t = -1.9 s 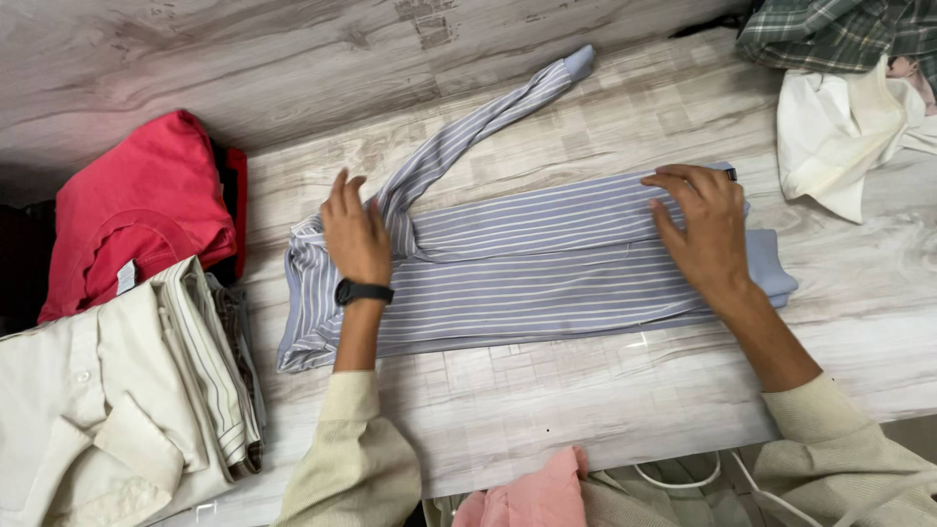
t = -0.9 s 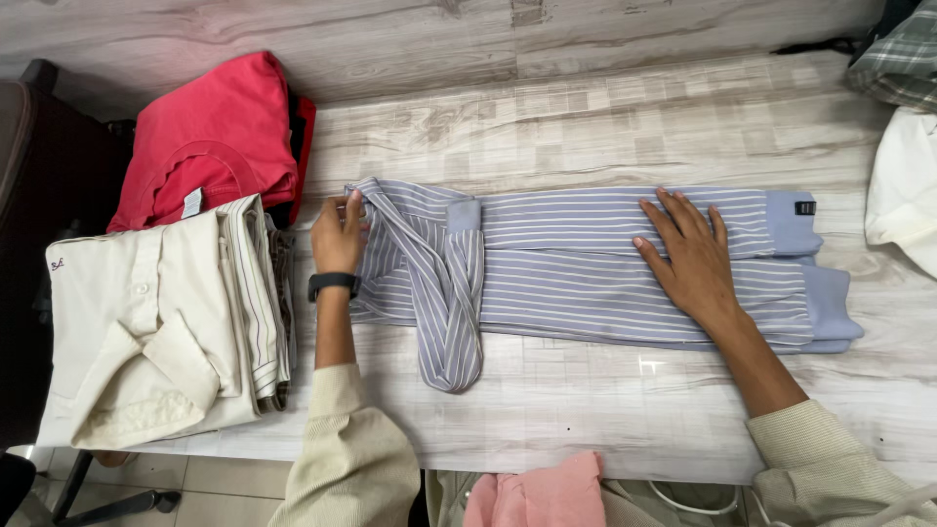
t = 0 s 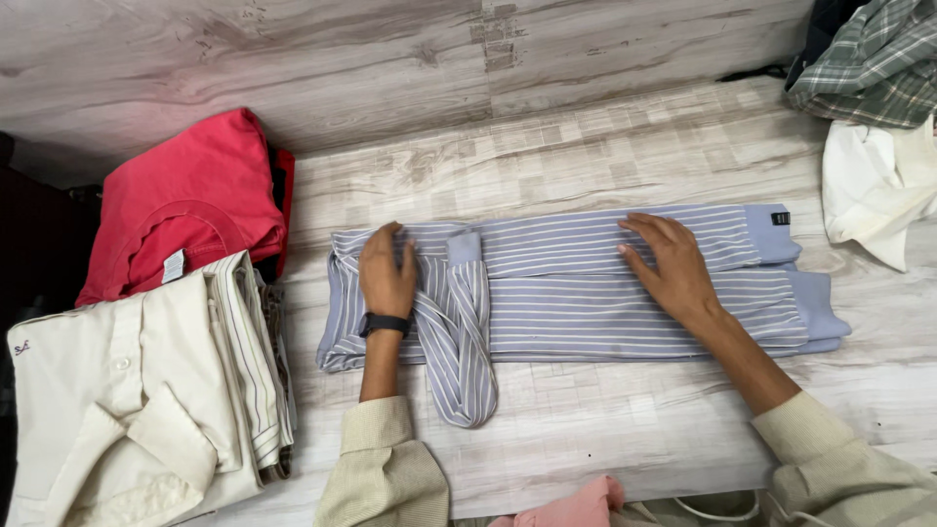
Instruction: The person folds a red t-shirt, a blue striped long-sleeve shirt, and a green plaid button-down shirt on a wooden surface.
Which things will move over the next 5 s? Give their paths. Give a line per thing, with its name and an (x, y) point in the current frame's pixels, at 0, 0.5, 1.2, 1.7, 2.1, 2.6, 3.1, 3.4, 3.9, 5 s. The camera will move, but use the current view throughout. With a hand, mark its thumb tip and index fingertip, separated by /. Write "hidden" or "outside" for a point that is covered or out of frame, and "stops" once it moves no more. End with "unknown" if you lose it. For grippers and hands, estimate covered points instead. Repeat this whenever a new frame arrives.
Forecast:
blue striped long-sleeve shirt: (564, 285) (569, 274) (572, 284) (582, 282) stops
left hand: (405, 237)/(392, 222) (424, 241)/(413, 221) (424, 242)/(415, 226) (438, 246)/(430, 247) (440, 225)/(436, 225) (506, 216)/(506, 206) (574, 254)/(557, 215) (576, 258)/(554, 213) (589, 292)/(579, 240) (461, 252)/(437, 226)
right hand: (619, 249)/(621, 224) (469, 289)/(429, 295) (714, 212)/(716, 215) (744, 226)/(738, 209) (739, 232)/(739, 211) (727, 250)/(742, 211) (823, 241)/(807, 240) (822, 217)/(839, 218) (811, 212)/(818, 208) (656, 272)/(656, 234)

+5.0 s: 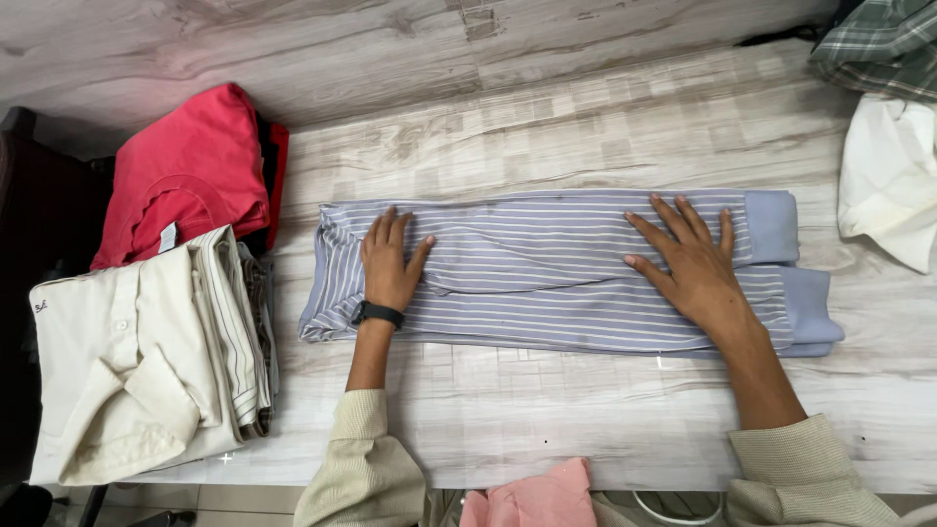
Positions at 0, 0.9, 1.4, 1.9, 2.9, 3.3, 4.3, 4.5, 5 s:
blue striped long-sleeve shirt: (556, 272) (539, 270) (536, 271) (484, 273) (465, 274) (467, 274) (448, 273) (420, 265) (431, 276)
left hand: (430, 240)/(407, 214) (604, 277)/(588, 223) (606, 279)/(592, 227) (535, 236)/(549, 204) (475, 249)/(485, 220) (472, 251)/(477, 220) (507, 260)/(489, 221) (467, 248)/(443, 211) (492, 258)/(456, 221)
right hand: (626, 260)/(630, 220) (734, 234)/(794, 239) (726, 241)/(770, 266) (555, 232)/(583, 217) (579, 241)/(583, 220) (548, 266)/(551, 231) (544, 283)/(547, 232) (551, 268)/(562, 223) (555, 267)/(584, 221)

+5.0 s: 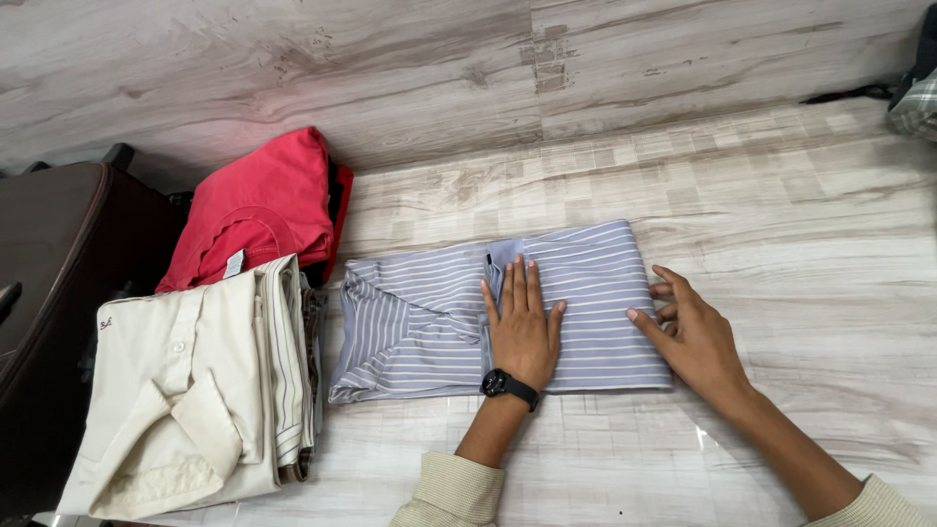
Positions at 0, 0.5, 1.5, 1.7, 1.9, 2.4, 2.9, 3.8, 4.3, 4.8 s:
blue striped long-sleeve shirt: (498, 315) (579, 314) (566, 309) (566, 309) (566, 309) (566, 309) (561, 305) (579, 332) (543, 308) (534, 350)
left hand: (563, 301)/(529, 262) (488, 276)/(462, 248) (447, 265)/(458, 251) (452, 264)/(458, 251) (457, 265)/(459, 250) (499, 282)/(480, 251) (632, 387)/(622, 319) (480, 280)/(517, 276) (466, 323)/(453, 316) (470, 391)/(455, 346)
right hand: (630, 315)/(661, 270) (731, 276)/(726, 281) (491, 332)/(499, 267) (543, 292)/(544, 241) (647, 248)/(652, 216) (636, 280)/(638, 233) (639, 285)/(638, 232) (656, 320)/(626, 283) (610, 318)/(610, 281) (599, 345)/(606, 320)

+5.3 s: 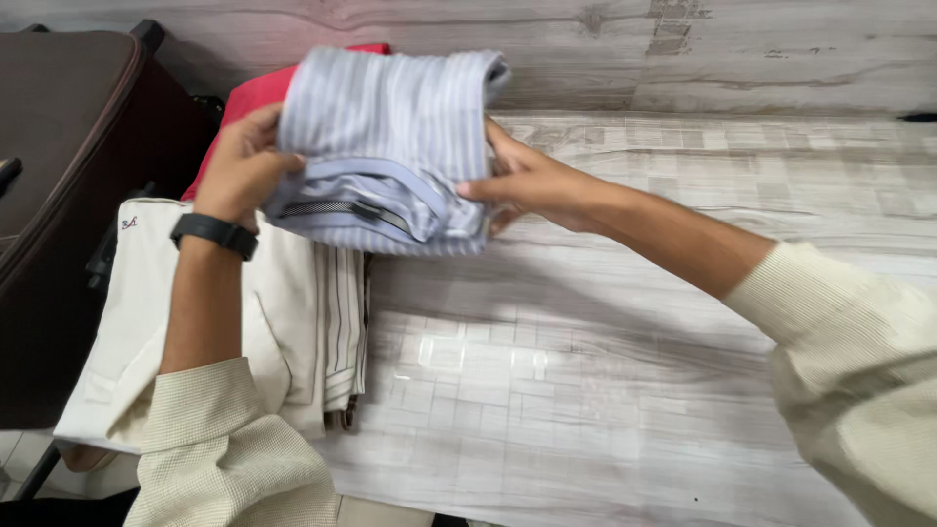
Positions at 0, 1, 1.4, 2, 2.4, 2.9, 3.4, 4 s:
blue striped long-sleeve shirt: (388, 149) (327, 95) (388, 123) stops
left hand: (299, 162)/(309, 105) (387, 173)/(384, 136) (566, 196)/(556, 157) (823, 281)/(812, 232) (819, 284)/(809, 238) (818, 286)/(809, 238) (834, 278)/(824, 229) (755, 105)/(754, 109)
right hand: (463, 193)/(473, 108) (473, 260)/(460, 200) (714, 258)/(699, 226) (848, 282)/(854, 247) outside outside outside (880, 296)/(932, 181)

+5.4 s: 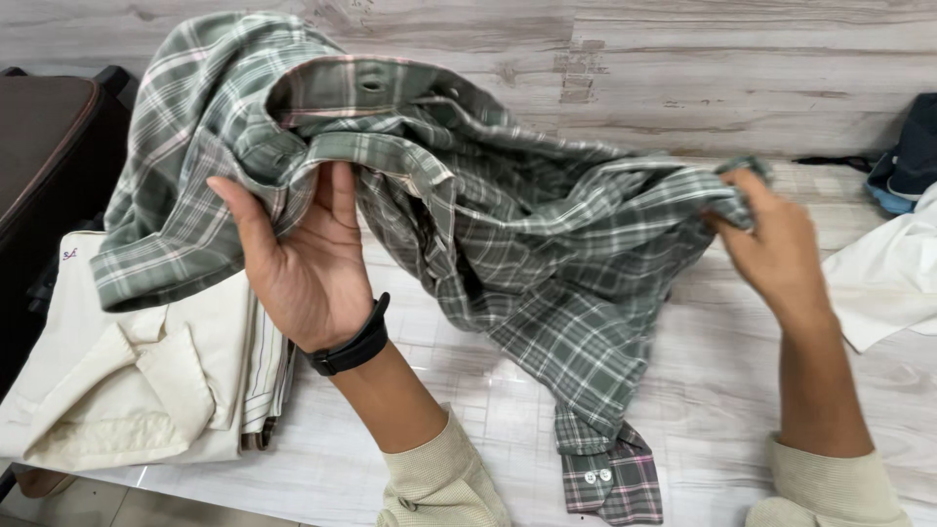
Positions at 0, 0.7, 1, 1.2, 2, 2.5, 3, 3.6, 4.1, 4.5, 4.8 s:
green plaid button-down shirt: (490, 242) (624, 202) (627, 245) (645, 234) (606, 236) (584, 271) (585, 271) (613, 308) (626, 306) (629, 315) (629, 315)
left hand: (218, 194)/(257, 152) (471, 134)/(449, 111) (506, 244)/(480, 228) (480, 248)/(468, 240) (401, 214)/(395, 204) (390, 222)/(350, 200) (461, 214)/(433, 198) (553, 267)/(613, 251) (475, 203)/(511, 170) (490, 183)/(493, 168) (489, 198)/(496, 181)
right hand: (701, 214)/(712, 188) (842, 199)/(878, 167) (651, 249)/(650, 213) (543, 383)/(508, 331) (597, 300)/(597, 298) (666, 301)/(634, 254) (591, 433)/(586, 403) (630, 262)/(627, 180) (708, 244)/(685, 217) (854, 227)/(884, 148) (877, 212)/(922, 151)

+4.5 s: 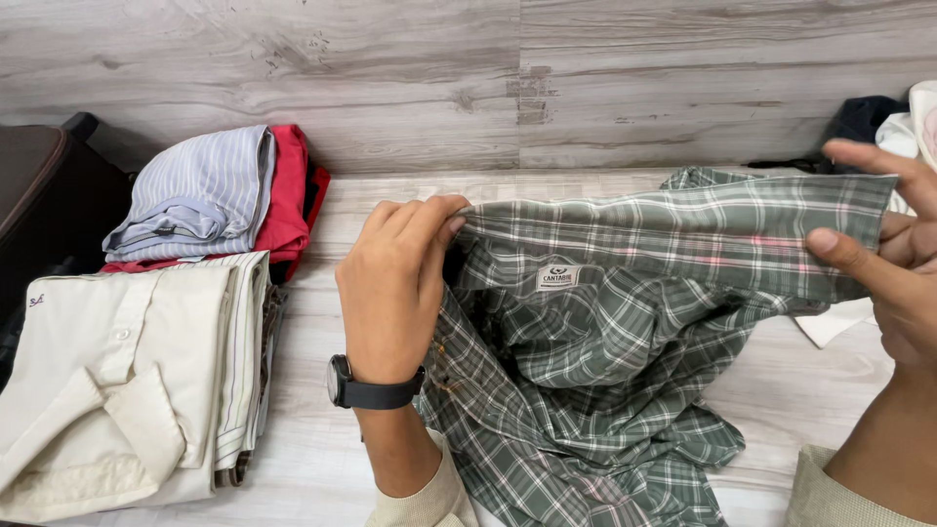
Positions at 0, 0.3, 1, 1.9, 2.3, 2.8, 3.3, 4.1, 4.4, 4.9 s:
green plaid button-down shirt: (600, 344) (600, 342) (596, 347) (605, 350) (609, 349) (615, 363) (613, 357) (604, 344) stops
left hand: (455, 218)/(458, 203) (456, 232)/(463, 214) (425, 258)/(456, 243) (533, 230)/(567, 233) (574, 268)/(571, 245) (672, 370)/(645, 330) (567, 238)/(558, 221) (576, 195)/(564, 184) (579, 225)/(570, 222) (598, 227)/(588, 225)
right hand: (816, 237)/(839, 160) (838, 221)/(875, 161) (850, 216)/(821, 217) (685, 255)/(681, 252) (701, 238)/(693, 225) (685, 237)/(688, 216) (649, 277)/(648, 265) (668, 215)/(670, 199) (598, 262)/(598, 265) (622, 228)/(625, 221)

